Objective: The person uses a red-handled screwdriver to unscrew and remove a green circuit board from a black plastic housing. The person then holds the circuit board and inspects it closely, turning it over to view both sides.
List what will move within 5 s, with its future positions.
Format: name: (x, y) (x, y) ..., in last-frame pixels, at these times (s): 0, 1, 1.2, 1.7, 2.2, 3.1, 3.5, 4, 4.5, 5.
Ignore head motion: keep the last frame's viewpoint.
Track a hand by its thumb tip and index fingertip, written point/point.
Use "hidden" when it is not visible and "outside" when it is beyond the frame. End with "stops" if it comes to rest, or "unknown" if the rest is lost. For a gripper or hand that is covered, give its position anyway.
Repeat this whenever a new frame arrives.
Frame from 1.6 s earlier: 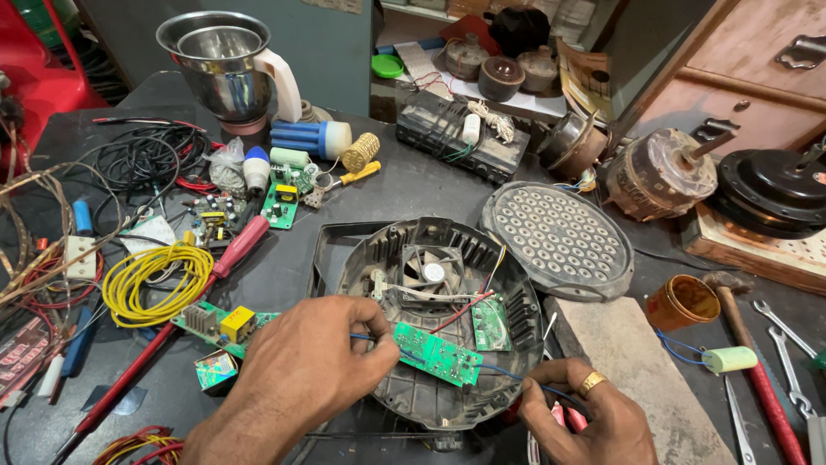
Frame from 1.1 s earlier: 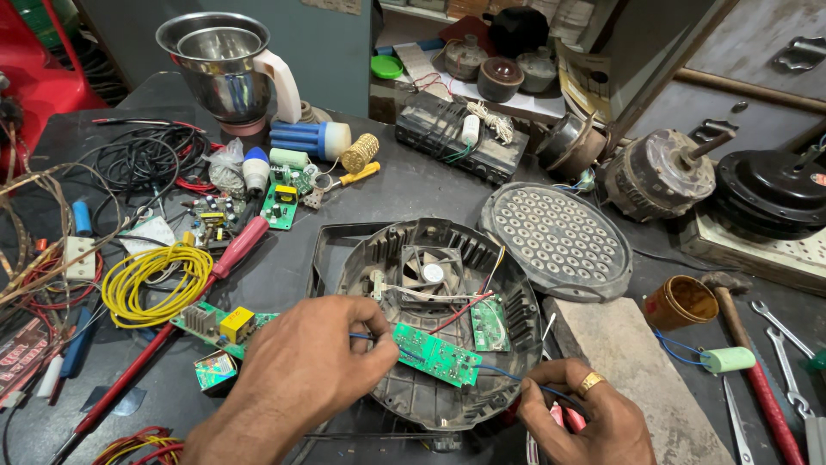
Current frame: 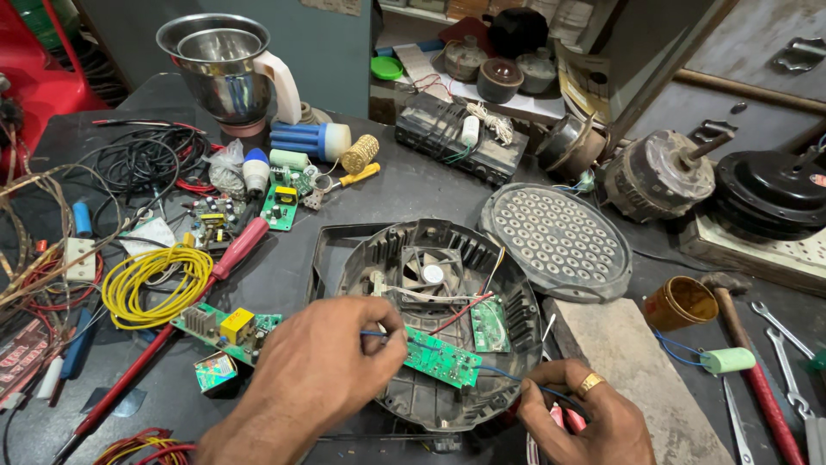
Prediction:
left hand: (403, 342)/(394, 330) (409, 350)/(399, 339) (410, 350)/(399, 339) (408, 354)/(394, 340) (410, 355)/(396, 341) (402, 355)/(388, 340) (398, 356)/(384, 344) stops

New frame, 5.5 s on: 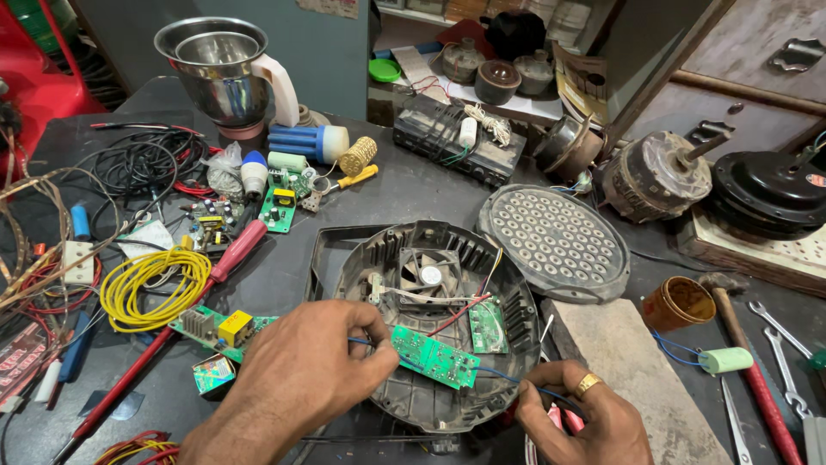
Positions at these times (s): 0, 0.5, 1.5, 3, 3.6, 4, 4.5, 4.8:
blue test lead wire: (361, 341) (361, 340) (382, 337) (391, 341) (386, 338) (388, 342) (387, 339) (356, 321)
left hand: (391, 355)/(378, 343) (390, 351)/(378, 341) (413, 345)/(403, 333) (422, 350)/(412, 334) (415, 348)/(407, 332) (418, 353)/(407, 340) (417, 348)/(406, 336) (385, 329)/(373, 317)

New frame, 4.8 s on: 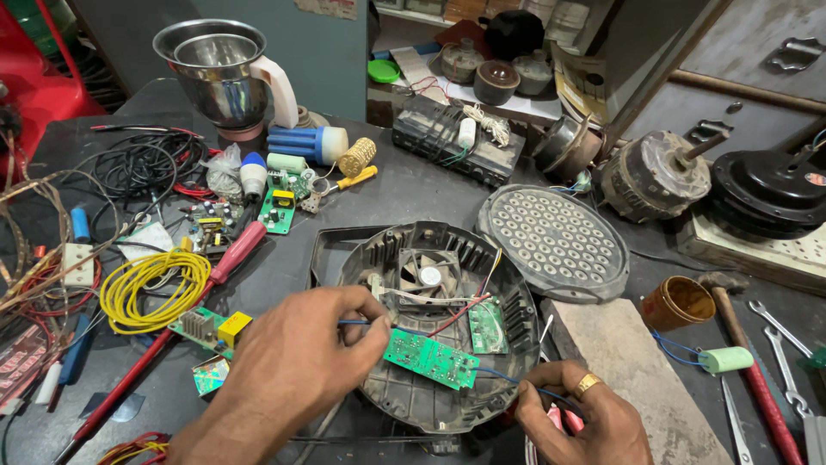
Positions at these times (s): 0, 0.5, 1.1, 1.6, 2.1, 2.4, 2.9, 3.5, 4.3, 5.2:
blue test lead wire: (356, 322) (359, 327) (356, 326) (354, 332) (358, 339) stops
left hand: (386, 330)/(374, 317) (392, 334)/(377, 322) (388, 336)/(374, 325) (385, 343)/(371, 329) (382, 352)/(373, 334) (381, 353)/(374, 340) (378, 351)/(371, 341) (378, 352)/(373, 342) stops

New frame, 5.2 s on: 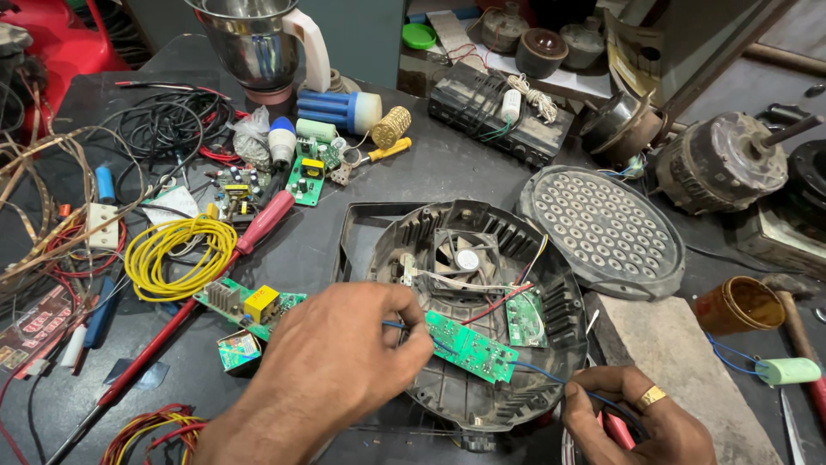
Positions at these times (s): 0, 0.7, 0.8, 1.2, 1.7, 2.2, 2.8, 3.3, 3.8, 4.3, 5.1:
blue test lead wire: (561, 381) (564, 381) (565, 381) (562, 383) (560, 383) (561, 383) (561, 384) (562, 384) (562, 383) (526, 387) (530, 371)
right hand: (571, 392)/(580, 389) (570, 390)/(581, 387) (570, 390)/(581, 386) (570, 394)/(580, 389) (567, 392)/(579, 387) (568, 393)/(578, 387) (567, 393)/(580, 388) (569, 393)/(582, 388) (569, 395)/(580, 390) (535, 399)/(544, 391) (541, 382)/(549, 372)

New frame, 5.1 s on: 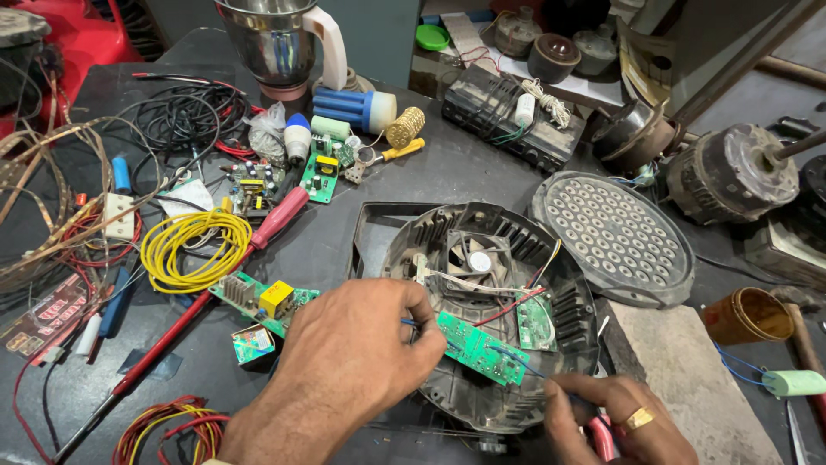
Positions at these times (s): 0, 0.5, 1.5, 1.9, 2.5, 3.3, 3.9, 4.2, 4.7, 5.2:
blue test lead wire: (541, 376) (522, 382) (517, 382) (517, 384) (518, 386) (516, 387) (517, 386) stops
right hand: (552, 387)/(559, 377) (532, 408)/(540, 388) (528, 403)/(533, 382) (535, 412)/(539, 390) (525, 404)/(529, 379) (528, 411)/(533, 386) (525, 406)/(531, 385) (528, 407)/(539, 386) stops

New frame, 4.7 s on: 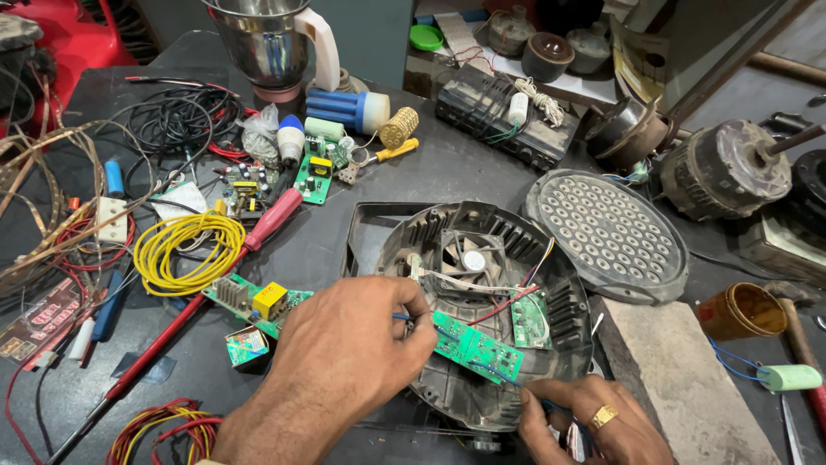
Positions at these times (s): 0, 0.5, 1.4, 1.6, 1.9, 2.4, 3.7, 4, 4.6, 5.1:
blue test lead wire: (519, 385) (517, 384) (541, 366) (535, 370) (529, 378) (514, 382) (514, 382) (520, 385) (520, 385) (528, 383)
right hand: (523, 404)/(533, 383) (524, 406)/(535, 386) (551, 378)/(560, 362) (542, 387)/(551, 372) (540, 399)/(548, 385) (528, 410)/(531, 384) (520, 399)/(530, 377) (529, 406)/(536, 390) (527, 404)/(536, 387) (531, 401)/(541, 385)

